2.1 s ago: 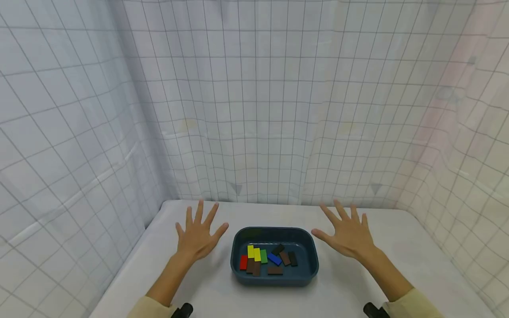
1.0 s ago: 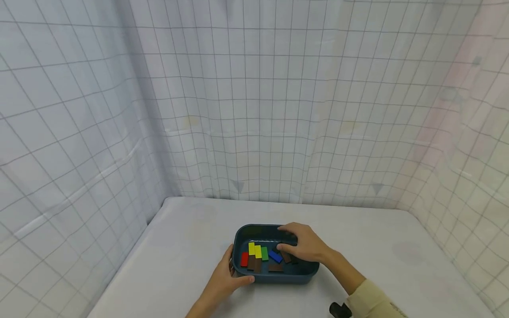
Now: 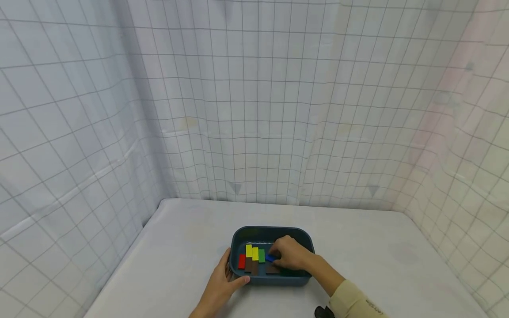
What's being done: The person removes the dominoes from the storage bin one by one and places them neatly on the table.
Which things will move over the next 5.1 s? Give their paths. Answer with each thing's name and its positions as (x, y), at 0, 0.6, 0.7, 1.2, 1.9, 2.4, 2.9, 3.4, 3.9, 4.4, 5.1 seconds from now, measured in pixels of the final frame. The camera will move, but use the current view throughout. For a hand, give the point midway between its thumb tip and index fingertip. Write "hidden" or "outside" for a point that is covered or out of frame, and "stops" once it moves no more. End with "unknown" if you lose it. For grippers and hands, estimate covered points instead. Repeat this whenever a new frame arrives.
blue domino: (271, 258) (272, 255) (272, 253) (279, 244) (301, 232) (320, 233) (336, 239) (343, 243) (345, 247) (345, 248) (347, 251)
right hand: (262, 260) (263, 255) (264, 254) (271, 247) (293, 235) (311, 236) (326, 241) (335, 245) (337, 248) (337, 248) (332, 238)

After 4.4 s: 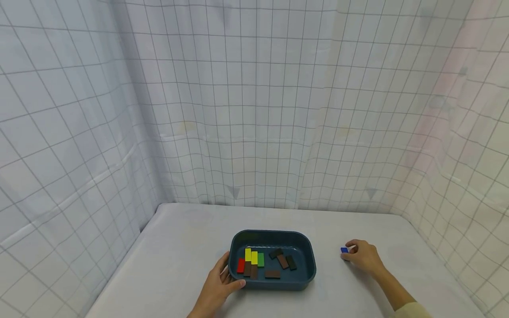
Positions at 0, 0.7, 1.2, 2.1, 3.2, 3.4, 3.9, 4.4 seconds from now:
right hand: (336, 251) (331, 241) (319, 237) (286, 239) (269, 255) (268, 258) (271, 263) (272, 264)

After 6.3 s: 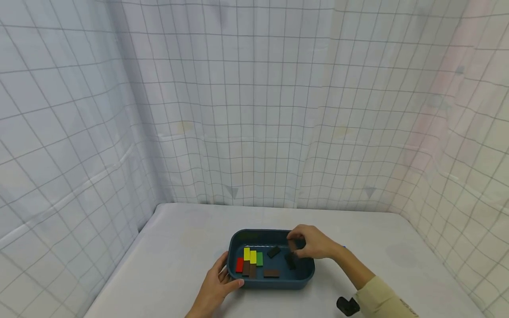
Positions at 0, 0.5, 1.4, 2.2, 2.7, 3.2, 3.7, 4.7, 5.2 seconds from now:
brown domino: (292, 245) (309, 241) (345, 242) (357, 253) stops
right hand: (283, 245) (300, 241) (335, 243) (347, 254) (347, 254) (333, 238) (311, 228) (267, 244) (263, 251)

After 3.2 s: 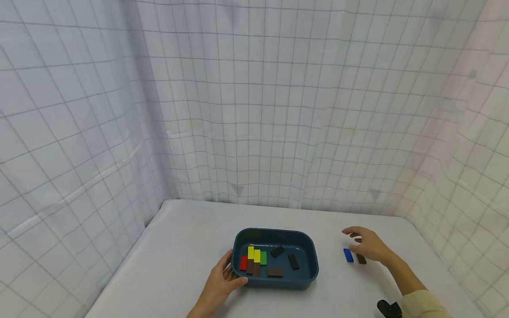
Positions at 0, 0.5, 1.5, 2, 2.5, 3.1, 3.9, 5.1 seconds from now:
black domino: (277, 252) (277, 252) (277, 252) (277, 252) (277, 251) (279, 246) (292, 239) (318, 233)
right hand: (337, 239) (315, 229) (271, 243) (266, 250) (266, 252) (268, 249) (281, 241) (310, 234)

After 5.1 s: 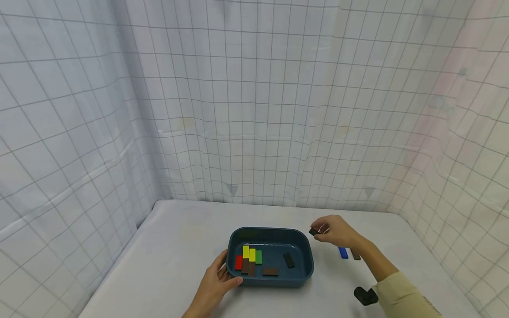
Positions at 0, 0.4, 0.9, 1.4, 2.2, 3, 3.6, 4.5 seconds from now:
black domino: (313, 231) (323, 233) (341, 236) (361, 243) (366, 250) (367, 254) stops
right hand: (305, 233) (314, 234) (331, 237) (351, 244) (356, 250) (352, 243) (332, 236) (289, 235)

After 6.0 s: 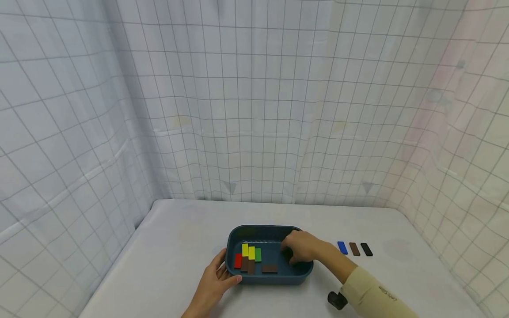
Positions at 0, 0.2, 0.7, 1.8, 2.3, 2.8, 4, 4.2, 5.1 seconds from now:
black domino: (287, 254) (287, 252) (287, 246) (302, 237) (318, 232) (343, 234) (379, 248) stops
right hand: (277, 258) (275, 255) (274, 247) (290, 238) (306, 234) (330, 235) (366, 249) stops

